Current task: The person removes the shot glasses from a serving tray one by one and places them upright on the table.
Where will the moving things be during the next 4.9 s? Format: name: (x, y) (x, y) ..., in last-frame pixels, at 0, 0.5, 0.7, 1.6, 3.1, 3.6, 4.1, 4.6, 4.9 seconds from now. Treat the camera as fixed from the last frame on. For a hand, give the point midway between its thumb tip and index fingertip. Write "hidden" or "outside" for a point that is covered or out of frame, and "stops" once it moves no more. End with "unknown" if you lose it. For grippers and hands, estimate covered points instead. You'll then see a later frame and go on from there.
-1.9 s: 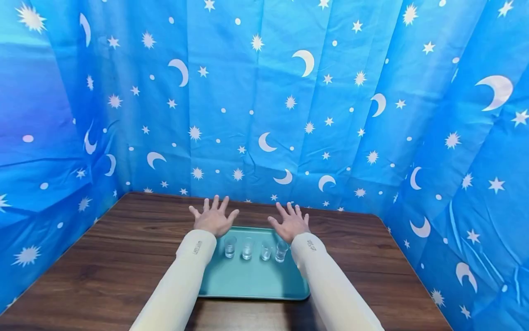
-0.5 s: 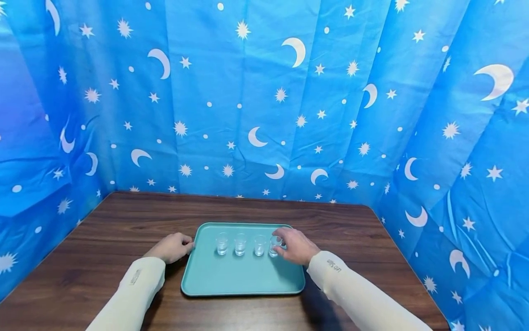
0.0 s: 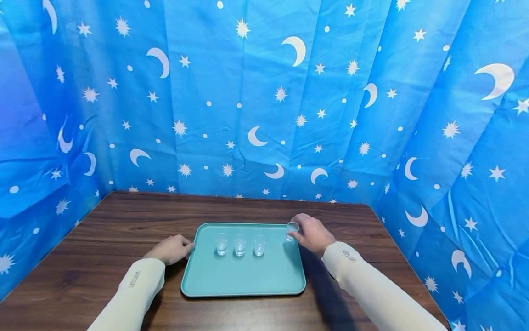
clear shot glass: (292, 232) (306, 228) stops
clear shot glass: (259, 246) (259, 246) (259, 246) (259, 246) (259, 246) (259, 247) (264, 243) (280, 238) (293, 236)
right hand: (278, 226) (293, 222) (294, 223) (294, 223) (256, 237) (248, 240) (251, 236) (267, 232) (281, 230)

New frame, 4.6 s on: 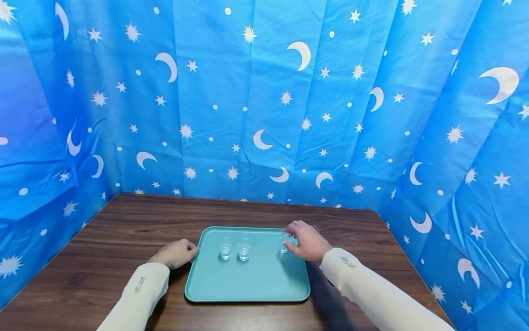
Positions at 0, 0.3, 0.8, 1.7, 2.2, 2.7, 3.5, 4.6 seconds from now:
clear shot glass: (285, 243) (298, 241) (313, 243) (316, 247) stops
right hand: (272, 236) (286, 235) (302, 237) (304, 239) (298, 234) (282, 235) (264, 236) (235, 242)

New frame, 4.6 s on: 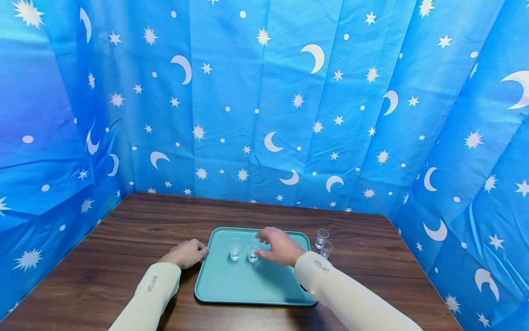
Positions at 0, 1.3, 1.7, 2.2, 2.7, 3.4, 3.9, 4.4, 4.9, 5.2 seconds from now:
clear shot glass: (253, 251) (276, 249) (290, 249) (308, 250) (322, 255) (330, 263) stops
right hand: (244, 243) (263, 242) (279, 242) (296, 243) (311, 248) (319, 255) (320, 257) (318, 252) (307, 245) (294, 242)

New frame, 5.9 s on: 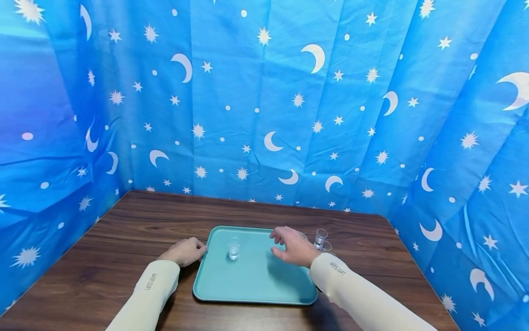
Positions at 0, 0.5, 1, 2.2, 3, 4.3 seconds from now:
clear shot glass: (234, 249) (234, 249) (234, 249) (255, 257) (278, 263) (325, 275)
right hand: (259, 242) (247, 241) (228, 239) (241, 249) (264, 256) (312, 268)

